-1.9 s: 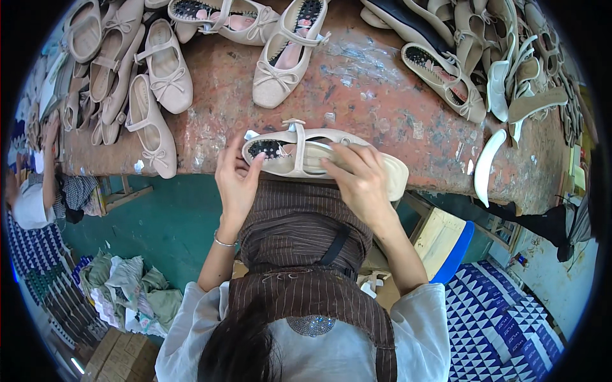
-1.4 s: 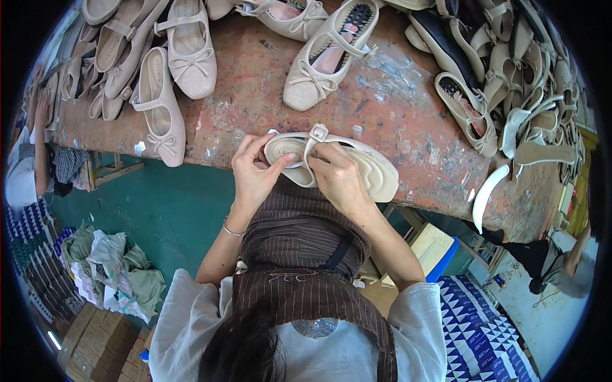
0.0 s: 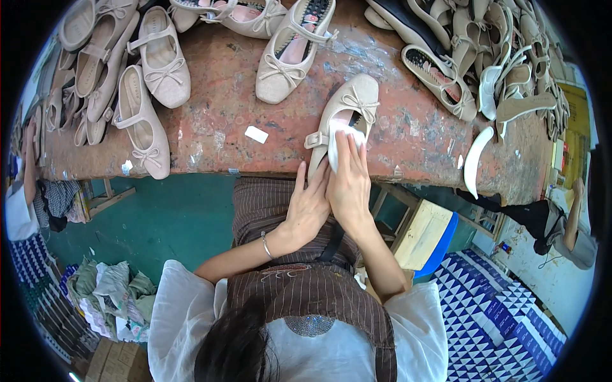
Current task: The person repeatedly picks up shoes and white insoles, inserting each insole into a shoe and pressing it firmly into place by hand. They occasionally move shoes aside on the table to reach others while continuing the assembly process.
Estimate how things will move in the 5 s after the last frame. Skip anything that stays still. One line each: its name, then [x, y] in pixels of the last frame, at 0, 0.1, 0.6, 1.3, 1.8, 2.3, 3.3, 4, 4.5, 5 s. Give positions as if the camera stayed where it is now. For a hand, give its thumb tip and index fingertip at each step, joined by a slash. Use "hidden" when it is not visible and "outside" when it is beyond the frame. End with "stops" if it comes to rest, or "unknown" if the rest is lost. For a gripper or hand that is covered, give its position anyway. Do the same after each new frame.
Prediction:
beige bow flat shoe: [342, 129] [338, 128] [340, 122] [343, 124] [342, 114] hidden hidden hidden hidden hidden
beige bow flat shoe: [234, 12] [234, 12] [234, 12] [234, 12] [234, 12] [234, 12] [308, 137] [305, 138] [301, 135] [306, 140]
white and beige insole: outside outside outside outside outside outside [416, 154] [363, 129] [303, 122] [299, 128]
left hand: [329, 200]/[333, 171] [326, 197]/[330, 170] [329, 192]/[332, 168] [328, 193]/[330, 173] [332, 184]/[336, 161] unknown
right hand: [340, 162]/[342, 134] [342, 141]/[341, 113] [341, 135]/[345, 114] [337, 131]/[345, 113] [341, 121]/[343, 120] outside [413, 144]/[409, 126] [355, 160]/[344, 142] [303, 154]/[289, 146] [302, 157]/[289, 144]

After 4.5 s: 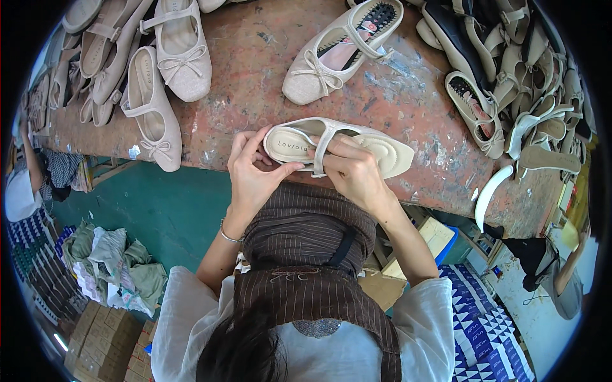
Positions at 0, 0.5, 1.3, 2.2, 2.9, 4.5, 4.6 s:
beige bow flat shoe: [327, 145] [330, 151] [358, 137] [360, 121] [354, 124] outside outside
white and beige insole: [339, 151] [340, 155] [360, 137] hidden hidden hidden hidden
white and beige insole: [489, 195] [489, 195] [489, 195] [489, 195] [489, 195] [390, 178] [391, 177]
beige bow flat shoe: [182, 48] [182, 48] [182, 48] [182, 48] [182, 48] [194, 76] [197, 75]
left hand: [298, 162]/[271, 126] [284, 136]/[273, 128] [316, 179]/[309, 179] [341, 196]/[348, 170] [339, 186]/[344, 167] [205, 33]/outside [202, 34]/outside
right hand: [326, 167]/[314, 158] [324, 169]/[313, 153] [396, 129]/[415, 102] [358, 133]/[366, 112] [359, 134]/[352, 121] [398, 162]/[392, 135] [400, 160]/[393, 135]

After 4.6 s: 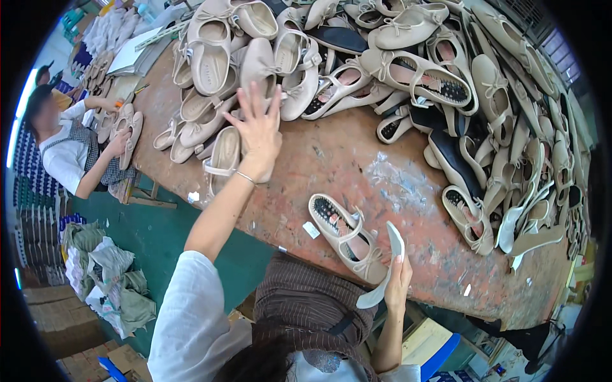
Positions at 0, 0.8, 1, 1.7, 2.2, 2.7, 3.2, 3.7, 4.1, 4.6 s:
beige bow flat shoe: [258, 76] [172, 50] [188, 68] hidden hidden hidden hidden hidden hidden hidden
beige bow flat shoe: [348, 239] [348, 239] [348, 239] [348, 239] [346, 246] [340, 242] [340, 243] [356, 241] [369, 235] [366, 234]
white and beige insole: [389, 267] [405, 253] [412, 253] [406, 275] [368, 264] [348, 249] [351, 249] [355, 243] [358, 257] hidden
beige bow flat shoe: [290, 43] [290, 43] [290, 43] [185, 28] hidden hidden hidden hidden hidden hidden
left hand: [271, 129]/[279, 88] [181, 79]/[181, 50] [241, 86]/[259, 62] [208, 59]/[219, 40] [308, 238]/[299, 213] [307, 233]/[299, 217] [303, 220]/[301, 223] [313, 251]/[308, 252] [340, 285]/[350, 262] [341, 283]/[347, 265]
right hand: [397, 254]/[395, 236] [419, 238]/[401, 244] [429, 238]/[407, 244] [418, 265]/[407, 257] [351, 266]/[351, 257] [328, 248]/[326, 243] [327, 256]/[313, 238] [394, 225]/[405, 206] [351, 274]/[355, 261] [359, 240]/[368, 221]

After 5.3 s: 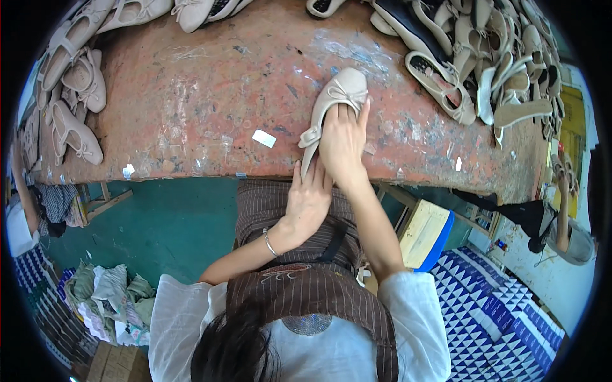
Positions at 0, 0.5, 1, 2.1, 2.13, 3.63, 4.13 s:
beige bow flat shoe: [335, 119] [305, 121] [94, 114] stops
beige bow flat shoe: [440, 87] [440, 87] [440, 87] [287, 148] [285, 148] [310, 135] [320, 120]
white and beige insole: [485, 95] [485, 95] [463, 80] [355, 163] [349, 160] [313, 134] hidden
left hand: [324, 187]/[327, 165] [297, 181]/[298, 157] [362, 86]/[381, 71] [242, 156]/[219, 137] [243, 157]/[220, 137] [275, 169]/[268, 169] [315, 192]/[316, 165]
right hand: [329, 125]/[334, 110] [333, 140]/[317, 125] [464, 97]/[473, 89] [336, 171]/[326, 145] [330, 169]/[319, 147] [342, 106]/[343, 89] [319, 135]/[320, 110]

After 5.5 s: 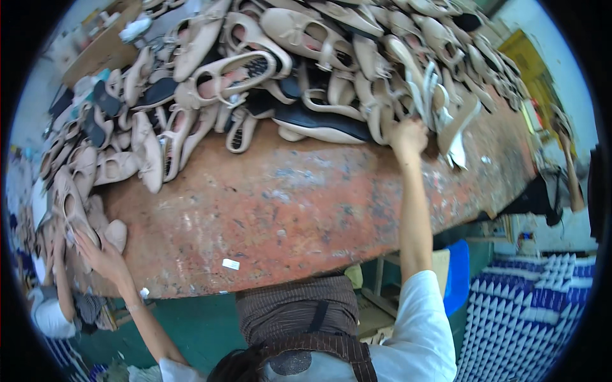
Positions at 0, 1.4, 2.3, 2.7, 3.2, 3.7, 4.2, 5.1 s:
beige bow flat shoe: [227, 79] [254, 254] [255, 258] [263, 256] [262, 245] [273, 230] [271, 225] [260, 222]
white and beige insole: hidden [281, 256] [253, 260] [260, 258] [260, 247] [278, 257] hidden hidden
left hand: [104, 231]/[86, 223] [234, 269]/[204, 259] [234, 267]/[212, 256] [221, 259]/[216, 256] [228, 269]/[227, 271] [301, 288]/[291, 265] [293, 286]/[287, 270] [292, 284]/[283, 267]
right hand: [395, 120]/[410, 124] [277, 261]/[264, 256] [251, 263]/[241, 260] [255, 271]/[235, 265] [271, 253]/[262, 239] [281, 267]/[274, 253] [266, 238]/[260, 218] [259, 228]/[262, 220]

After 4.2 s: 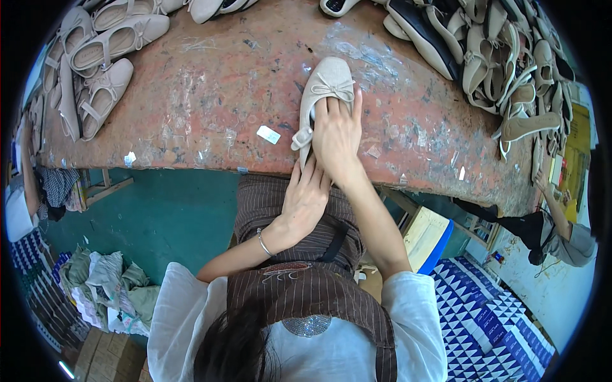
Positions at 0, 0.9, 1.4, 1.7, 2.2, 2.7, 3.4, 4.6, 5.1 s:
beige bow flat shoe: [325, 110] [312, 102] [122, 5] hidden hidden hidden hidden hidden hidden
beige bow flat shoe: hidden outside outside outside [270, 11] [294, 103] [289, 112] stops
bunch of white and beige insoles: hidden [517, 80] [515, 74] [491, 73] [456, 82] [414, 86] [394, 67] stops
white and beige insole: [530, 126] [530, 126] [530, 126] [520, 178] [504, 175] [504, 175] [504, 175] hidden hidden
white and beige insole: hidden hidden hidden hidden hidden hidden [477, 126] [495, 160] [485, 191]
white and beige insole: hidden hidden hidden hidden hidden hidden [460, 119] [422, 218] [413, 105]
left hand: [323, 188]/[323, 167] [321, 185]/[320, 162] [136, 63]/[129, 58] unknown
right hand: [320, 121]/[322, 96] [310, 108]/[313, 101] [490, 91]/[501, 87] [491, 104]/[496, 103] [425, 129]/[428, 114] [436, 96]/[444, 81] [461, 111]/[465, 106] [513, 163]/[506, 153] [505, 190]/[496, 163]

